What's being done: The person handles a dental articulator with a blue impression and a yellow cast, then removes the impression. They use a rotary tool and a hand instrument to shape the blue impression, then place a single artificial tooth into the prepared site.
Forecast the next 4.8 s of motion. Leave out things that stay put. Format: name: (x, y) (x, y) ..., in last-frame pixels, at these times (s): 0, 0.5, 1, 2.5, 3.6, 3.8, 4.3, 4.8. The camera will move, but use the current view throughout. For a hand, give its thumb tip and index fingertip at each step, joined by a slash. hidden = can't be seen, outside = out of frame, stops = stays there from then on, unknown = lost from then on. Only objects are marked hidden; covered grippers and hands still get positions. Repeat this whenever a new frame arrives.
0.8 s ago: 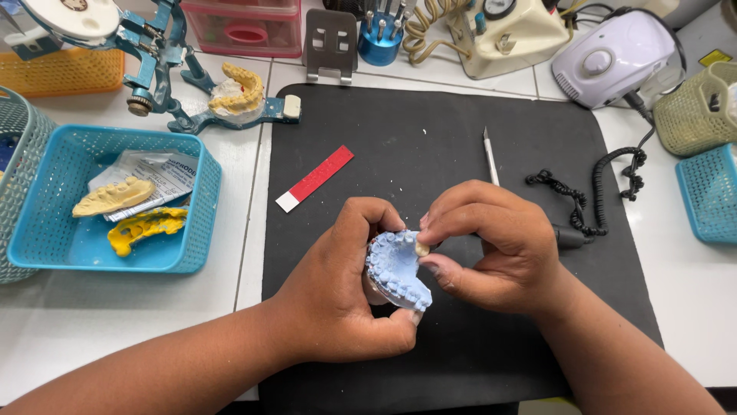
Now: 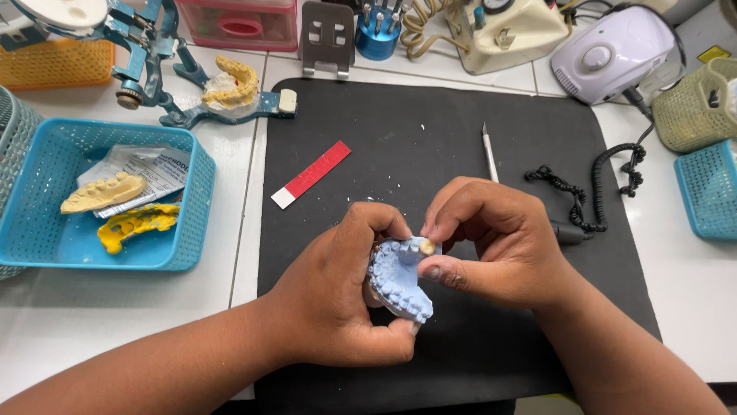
blue dental cast: (398, 277) (398, 280) (400, 283) (402, 290) (395, 298) (393, 288) (384, 268) (378, 262)
small ivory artificial tooth: (427, 247) (427, 253) (432, 253) (433, 258) (426, 279) (421, 263) (401, 249) (393, 250)
left hand: (404, 325)/(395, 235) (404, 329)/(399, 238) (404, 328)/(401, 243) (406, 327)/(405, 253) (404, 340)/(396, 260) (396, 338)/(389, 250) (394, 262)/(388, 236) (386, 258)/(378, 243)
right hand: (428, 276)/(441, 241) (446, 277)/(441, 246) (438, 276)/(441, 247) (443, 283)/(448, 263) (427, 306)/(438, 267) (425, 292)/(434, 247) (410, 266)/(416, 244) (404, 268)/(406, 246)

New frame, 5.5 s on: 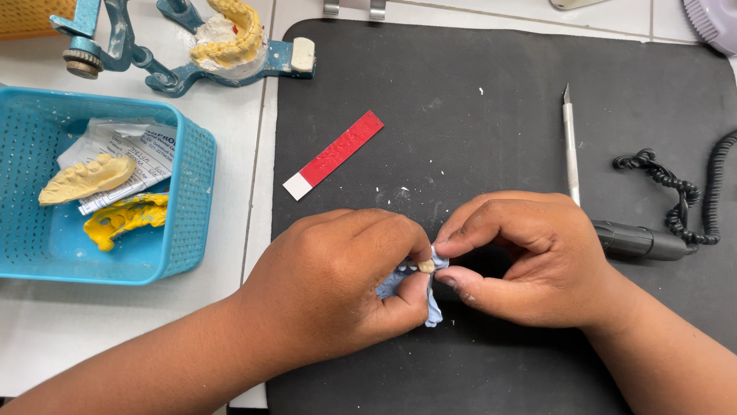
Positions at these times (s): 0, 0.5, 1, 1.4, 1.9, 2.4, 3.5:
small ivory artificial tooth: (426, 266) (427, 264) (431, 262) (427, 258) (427, 257) (425, 251) (394, 200)
left hand: (420, 275)/(409, 261) (426, 278)/(419, 258) (427, 276)/(420, 256) (425, 277)/(408, 247) (427, 280)/(412, 253) (417, 267)/(416, 248) (370, 201)/(393, 205)
right hand: (449, 281)/(452, 257) (451, 283)/(460, 262) (452, 283)/(467, 263) (454, 280)/(469, 260) (452, 282)/(467, 261) (453, 272)/(455, 256) (452, 277)/(455, 261)

